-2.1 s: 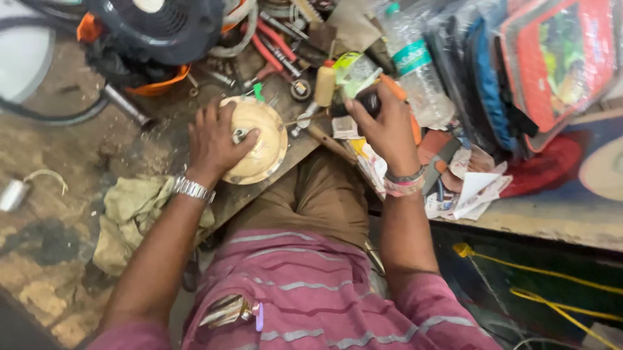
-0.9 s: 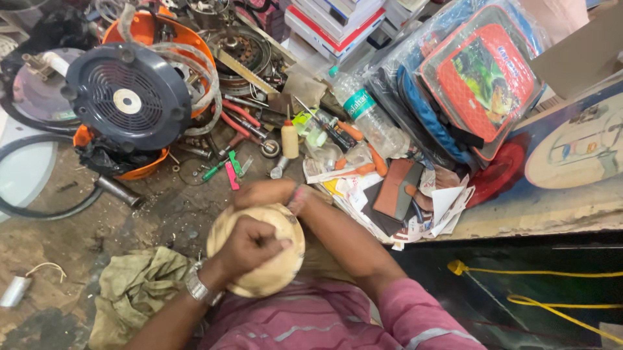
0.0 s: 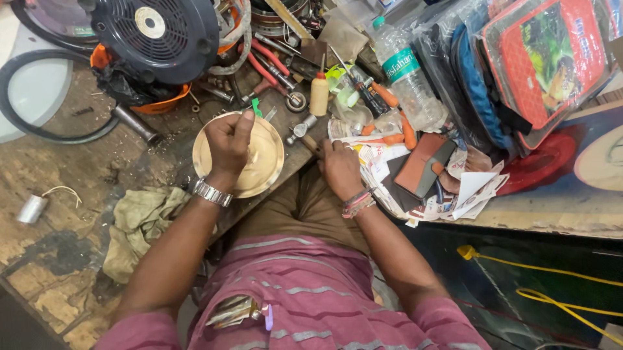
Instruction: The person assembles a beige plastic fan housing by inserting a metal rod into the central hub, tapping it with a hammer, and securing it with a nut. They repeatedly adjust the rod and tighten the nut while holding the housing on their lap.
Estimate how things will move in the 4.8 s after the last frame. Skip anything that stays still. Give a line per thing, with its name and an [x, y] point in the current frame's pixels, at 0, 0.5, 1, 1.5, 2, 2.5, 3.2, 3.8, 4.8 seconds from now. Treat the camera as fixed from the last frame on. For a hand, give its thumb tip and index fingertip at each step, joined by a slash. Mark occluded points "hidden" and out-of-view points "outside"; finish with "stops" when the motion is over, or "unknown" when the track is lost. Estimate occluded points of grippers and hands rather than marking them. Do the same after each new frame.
beige round fan motor housing with shaft: [239, 155] [245, 148] [240, 145] [247, 170] [285, 186] [287, 183] [279, 174] [285, 170] [253, 155]
wooden-handled ball-peen hammer: [310, 142] [347, 146] [316, 155] [342, 148] [342, 148] [342, 148] [342, 148] hidden [314, 154]
left hand: [248, 115]/[244, 141] [214, 104]/[226, 131] [205, 96]/[225, 124] [184, 101]/[199, 139] [264, 94]/[240, 141] [284, 79]/[263, 123] [273, 86]/[254, 123] [223, 49]/[224, 109] [213, 38]/[210, 90]
right hand: [320, 165]/[325, 143] [341, 155]/[327, 159] [312, 165]/[309, 171] [281, 192]/[280, 151] [292, 180]/[275, 154] [279, 192]/[253, 184] [298, 152]/[270, 141] [304, 148]/[267, 140] [317, 160]/[319, 141]

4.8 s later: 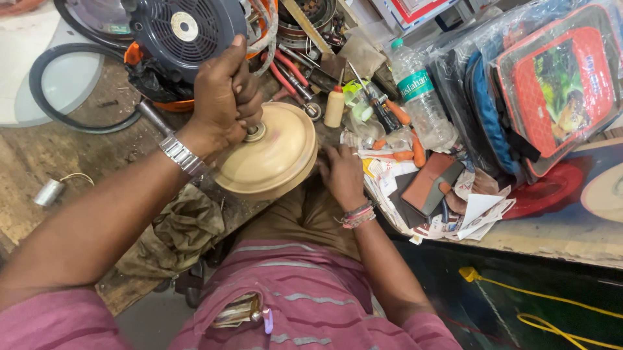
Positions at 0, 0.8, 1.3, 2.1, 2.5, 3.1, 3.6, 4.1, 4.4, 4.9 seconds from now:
wooden-handled ball-peen hammer: [322, 156] [332, 164] [339, 190] [316, 164] [309, 150] [308, 154] [301, 163] [294, 146] [296, 139] [310, 141]
left hand: [236, 35]/[228, 85] [227, 47]/[221, 90] [222, 51]/[219, 91] [275, 160]/[244, 118] [273, 180]/[269, 118] [275, 180]/[271, 117] [282, 173]/[245, 123] [279, 179]/[258, 121] [279, 179]/[258, 122] [273, 180]/[244, 126]
right hand: [321, 164]/[325, 146] [339, 187]/[340, 158] [341, 209]/[346, 188] [321, 186]/[330, 163] [317, 179]/[327, 154] [315, 181]/[322, 154] [311, 183]/[318, 156] [303, 181]/[308, 152] [309, 168]/[320, 139] [322, 179]/[331, 153]

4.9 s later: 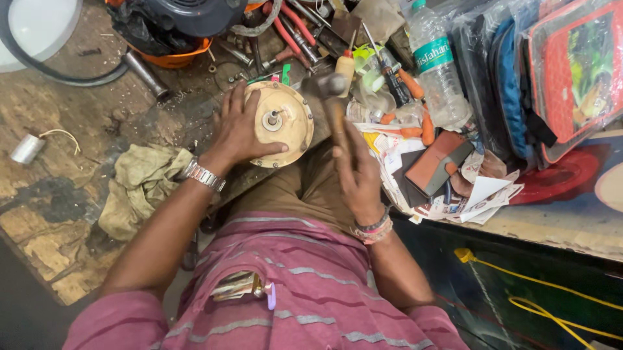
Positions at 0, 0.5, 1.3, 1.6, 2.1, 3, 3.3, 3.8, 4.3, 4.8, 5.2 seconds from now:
beige round fan motor housing with shaft: [272, 123] [275, 122] [276, 128] [268, 140] [263, 115] [301, 154] [310, 144] [315, 138] [307, 141] [304, 161] [313, 148]
wooden-handled ball-peen hammer: [334, 112] [335, 106] [384, 137] stops
left hand: [283, 151]/[255, 89] [285, 150]/[260, 89] [314, 103]/[287, 112] [302, 114]/[284, 133] [278, 64]/[268, 97] [220, 23]/[244, 93] outside/[229, 66] outside/[257, 58] outside/[244, 61] [252, 1]/[256, 78] outside/[237, 56]
right hand: [337, 153]/[348, 127] [335, 139]/[349, 110] [336, 146]/[342, 138] [310, 130]/[303, 125] [293, 203]/[291, 212] [312, 145]/[278, 126] [333, 145]/[299, 121] [296, 175]/[282, 196] [332, 183]/[311, 140] [323, 163]/[291, 133] [341, 143]/[309, 133]

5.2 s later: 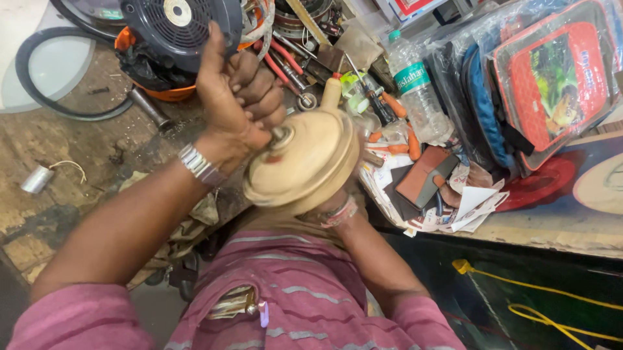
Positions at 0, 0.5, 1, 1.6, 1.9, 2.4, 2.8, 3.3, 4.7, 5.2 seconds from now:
beige round fan motor housing with shaft: [300, 161] [289, 145] [282, 145] [259, 143] [265, 137] [261, 133] [262, 132] [273, 145] stops
black-handled screwdriver: [371, 94] [371, 94] [371, 94] [371, 94] [371, 94] [371, 94] [377, 87] [410, 58] [342, 105] [330, 96]
left hand: [202, 14]/[226, 82] [219, 15]/[231, 78] [218, 16]/[227, 78] [257, 86]/[251, 119] [266, 93]/[259, 122] [267, 110]/[260, 119] [277, 142]/[233, 104] [291, 147]/[275, 100] [295, 146]/[274, 103] [294, 146]/[273, 104]
right hand: [327, 157]/[297, 150] [295, 190]/[283, 241] [308, 187]/[281, 236] [303, 200]/[300, 207] [310, 196]/[308, 202] [325, 171]/[326, 170] [374, 104]/[386, 91] [402, 69]/[430, 51] [344, 115]/[354, 81] [332, 96]/[329, 74]

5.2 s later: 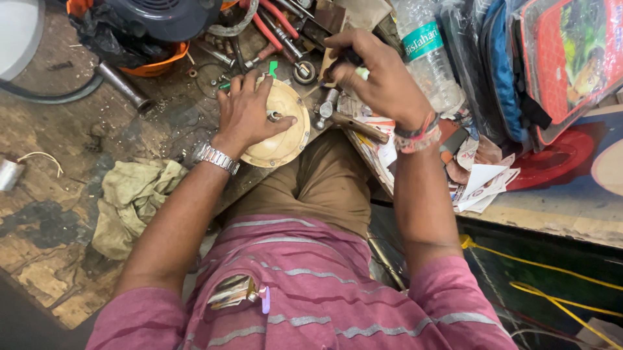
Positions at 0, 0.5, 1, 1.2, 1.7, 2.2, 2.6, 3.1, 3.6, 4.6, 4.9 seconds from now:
beige round fan motor housing with shaft: [270, 122] [268, 122] [264, 117] [266, 114] [264, 122] [258, 123] stops
black-handled screwdriver: [336, 72] [332, 50] [314, 44] [315, 46] [350, 99] [336, 111] [334, 115] [337, 83] [331, 82] [316, 72] [306, 70]
left hand: [293, 125]/[268, 78] [283, 115]/[260, 74] [276, 107]/[250, 69] [276, 113]/[252, 75] [278, 125]/[242, 77] [273, 114]/[252, 84] [265, 105]/[234, 83] [282, 126]/[254, 77] [282, 127]/[259, 78] [282, 126]/[261, 76] [276, 121]/[254, 71]
right hand: [336, 70]/[332, 43] [354, 21]/[339, 32] [349, 10]/[335, 20] [337, 16]/[327, 25] [374, 68]/[360, 72] [357, 86]/[343, 90] [358, 93]/[345, 91] [352, 61]/[335, 69] [341, 58]/[326, 73] [325, 50]/[318, 67] [310, 39]/[303, 53]

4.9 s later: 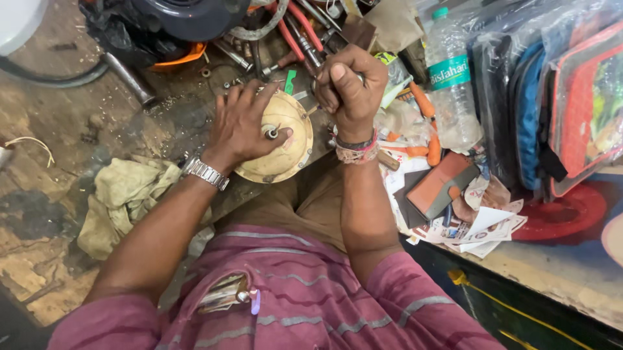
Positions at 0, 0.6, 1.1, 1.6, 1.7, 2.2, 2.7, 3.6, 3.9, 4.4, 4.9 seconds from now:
beige round fan motor housing with shaft: [270, 135] [271, 130] [270, 125] [277, 140] [277, 150] [269, 150] [268, 139] [272, 150] [278, 145] stops
black-handled screwdriver: [331, 95] [338, 70] [424, 117] [409, 102] stops
small green screwdriver: [253, 82] [253, 82] [253, 82] [253, 82] [253, 82] [253, 82] [253, 82] [237, 84] [334, 113] [313, 144] [323, 134]
left hand: [289, 137]/[273, 81] [292, 130]/[278, 77] [287, 117]/[280, 97] [296, 102]/[291, 120] [310, 122]/[293, 137] [300, 110]/[282, 137] [295, 104]/[274, 129] [309, 146]/[299, 133] [253, 152]/[237, 124] [285, 141]/[282, 130] [287, 130]/[285, 127]
right hand: [343, 68]/[331, 79] [331, 39]/[331, 48] [421, 127]/[435, 117] [314, 169]/[306, 158] [318, 159]/[303, 149] [296, 190]/[287, 188] [341, 181]/[339, 195] [251, 81]/[251, 73] [335, 119]/[341, 113] [292, 146]/[296, 127] [309, 124]/[300, 133]

